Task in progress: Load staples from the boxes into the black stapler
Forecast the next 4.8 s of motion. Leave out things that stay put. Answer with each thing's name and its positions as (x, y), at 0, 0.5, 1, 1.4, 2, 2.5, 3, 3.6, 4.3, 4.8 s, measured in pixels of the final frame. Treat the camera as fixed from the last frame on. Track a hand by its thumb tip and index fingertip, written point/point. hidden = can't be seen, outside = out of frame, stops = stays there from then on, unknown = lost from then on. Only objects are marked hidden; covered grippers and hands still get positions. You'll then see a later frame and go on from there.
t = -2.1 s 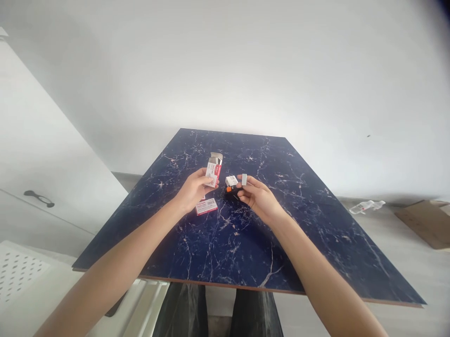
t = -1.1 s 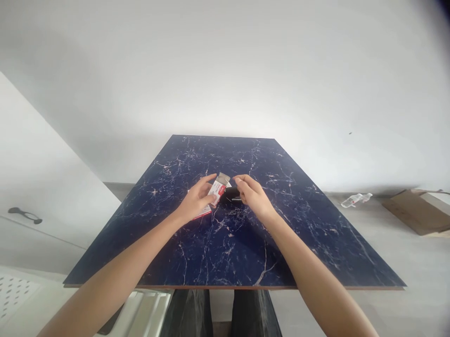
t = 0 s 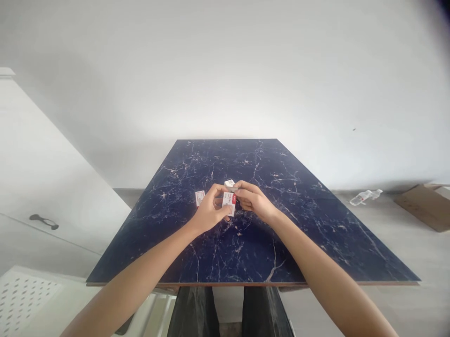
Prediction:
black stapler: (238, 194) (238, 194) (238, 194) (238, 194) (238, 194) (254, 194) (240, 192) (238, 191) stops
white and red staple box: (229, 202) (231, 198) (230, 203) (232, 204) (237, 213) (233, 218) stops
left hand: (234, 206)/(228, 196) (234, 204)/(228, 185) (235, 201)/(231, 193) (237, 204)/(233, 192) (240, 213)/(240, 197) (227, 197)/(231, 194) (219, 194)/(220, 189) (219, 195)/(220, 190) (219, 196)/(220, 190) (220, 199)/(220, 183)

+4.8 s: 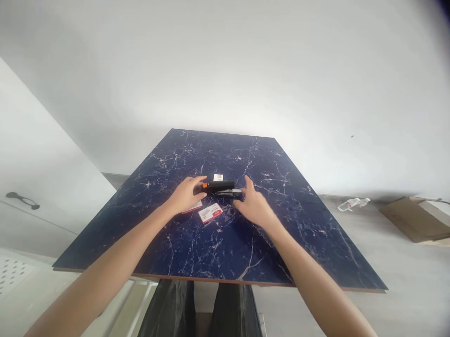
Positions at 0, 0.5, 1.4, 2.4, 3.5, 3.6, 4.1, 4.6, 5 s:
black stapler: (219, 188) (229, 190) (223, 190) (220, 193) stops
white and red staple box: (210, 213) (210, 213) (193, 215) (198, 200) (200, 209) stops
red-edged staple box: (193, 207) (192, 212) (191, 220) hidden (206, 213) stops
red-edged staple box: (184, 189) (184, 189) (184, 189) (184, 189) (185, 187) (192, 183) (207, 199) stops
left hand: (205, 192)/(207, 177) (216, 202)/(219, 189) (196, 230)/(210, 192) (207, 213)/(214, 189) (189, 196)/(191, 176) (195, 195)/(196, 174) (208, 215)/(206, 175) (207, 216)/(208, 179) (195, 184)/(212, 177)
right hand: (237, 200)/(245, 176) (238, 192)/(242, 178) (205, 222)/(209, 214) (216, 204)/(226, 198) stops

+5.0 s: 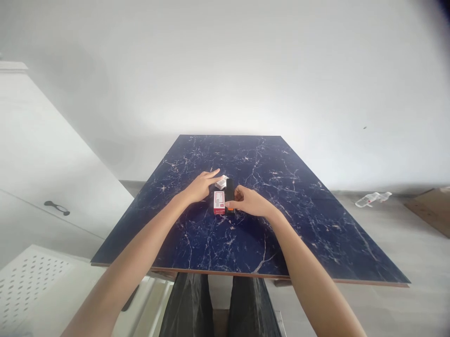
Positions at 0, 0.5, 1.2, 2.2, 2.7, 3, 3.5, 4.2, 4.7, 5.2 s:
black stapler: (230, 194) (229, 194) (294, 174) (314, 172) (314, 172) (314, 172) (314, 172) (314, 172) (262, 169) (175, 171)
white and red staple box: (219, 211) (219, 211) (283, 187) (297, 181) (297, 181) (297, 181) (297, 181) (271, 182) (256, 183) (220, 181)
red-edged staple box: (219, 213) (219, 213) (277, 194) (298, 186) (298, 186) (298, 186) (298, 186) (271, 187) (256, 187) (220, 185)
red-edged staple box: (219, 199) (219, 199) (276, 183) (299, 177) (299, 177) (299, 177) (299, 177) (271, 176) (256, 176) (175, 172)
small white staple box: (221, 182) (220, 188) (274, 173) (293, 169) (293, 169) (293, 169) (293, 169) (293, 169) (253, 168) (177, 164)
left hand: (206, 187)/(222, 179) (207, 195)/(221, 183) (275, 199)/(271, 166) (232, 191)/(232, 178) (236, 195)/(233, 179) (236, 194)/(232, 178) (235, 195)/(233, 182) (204, 182)/(207, 178) (185, 178)/(188, 175) (177, 177)/(177, 171)
right hand: (226, 204)/(236, 200) (226, 204)/(235, 199) (284, 181)/(287, 180) (242, 192)/(234, 174) (239, 192)/(237, 171) (239, 193)/(236, 178) (238, 193)/(235, 179) (294, 166)/(306, 155) (261, 172)/(266, 171) (191, 167)/(191, 171)

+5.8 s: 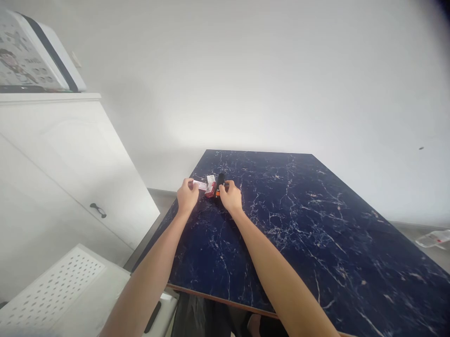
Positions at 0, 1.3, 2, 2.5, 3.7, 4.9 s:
black stapler: (220, 186) (222, 191) (221, 192) (220, 193) (238, 196) (238, 196)
white and red staple box: (210, 192) hidden (202, 187) (202, 185) (227, 188) (233, 188)
red-edged staple box: (200, 185) hidden hidden hidden hidden (191, 190)
left hand: (194, 185)/(194, 181) (203, 186)/(206, 185) (205, 186)/(206, 185) (201, 189)/(199, 187) (217, 188)/(218, 183) (219, 187)/(221, 183)
right hand: (222, 186)/(224, 183) (222, 196)/(225, 188) (232, 197)/(229, 187) (242, 198)/(234, 196) (243, 179)/(242, 181) (237, 183)/(231, 181)

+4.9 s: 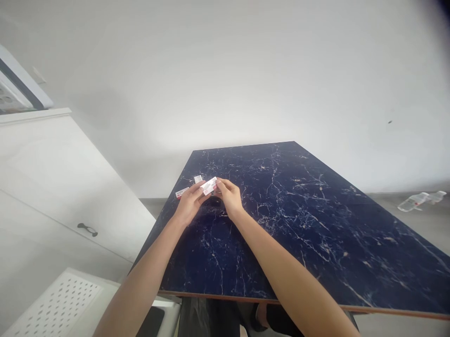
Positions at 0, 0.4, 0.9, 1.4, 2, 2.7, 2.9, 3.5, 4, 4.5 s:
white and red staple box: (209, 186) (188, 188) (191, 188) (195, 189) (195, 189) (204, 189) (199, 186) (204, 188) stops
left hand: (202, 187)/(205, 182) (184, 185)/(186, 185) (190, 196)/(191, 188) (201, 194)/(203, 187) (195, 188)/(200, 187) (199, 189)/(201, 184) (195, 187)/(196, 185) (191, 181)/(197, 181) (191, 183)/(197, 187) (195, 186)/(200, 184)
right hand: (219, 180)/(215, 179) (233, 181)/(233, 177) (223, 196)/(228, 183) (220, 197)/(222, 183) (219, 198)/(218, 186) (214, 201)/(215, 197) (214, 201)/(216, 197) (214, 201)/(216, 198) (215, 202)/(216, 198) (227, 198)/(225, 197)

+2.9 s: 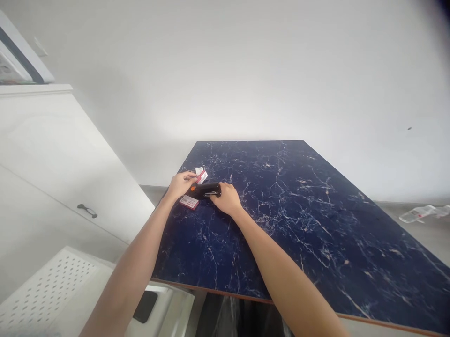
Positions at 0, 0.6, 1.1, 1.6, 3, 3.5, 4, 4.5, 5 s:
black stapler: (207, 191) (207, 191) (207, 191) (215, 189) (274, 205) (264, 203) stops
white and red staple box: (200, 178) (205, 180) (205, 180) (205, 180) (205, 180) (205, 180) (205, 180) (222, 197) (241, 215)
red-edged staple box: (188, 201) (188, 201) (188, 201) (188, 201) (188, 201) (188, 201) (188, 201) (256, 210) (250, 240)
small white staple box: (200, 170) (200, 170) (200, 170) (198, 172) (233, 194) stops
left hand: (196, 179)/(197, 177) (192, 172)/(198, 172) (192, 174)/(198, 179) (196, 178)/(201, 176) (246, 190)/(248, 187) (241, 203)/(245, 198) (240, 203)/(245, 199) (255, 226)/(262, 210) (237, 219)/(249, 214)
right hand: (214, 195)/(216, 191) (214, 195)/(216, 191) (215, 195)/(216, 191) (228, 192)/(226, 191) (281, 211)/(280, 208) (277, 209)/(276, 203) (306, 198)/(301, 190) (285, 199)/(278, 187) (281, 197)/(278, 201)

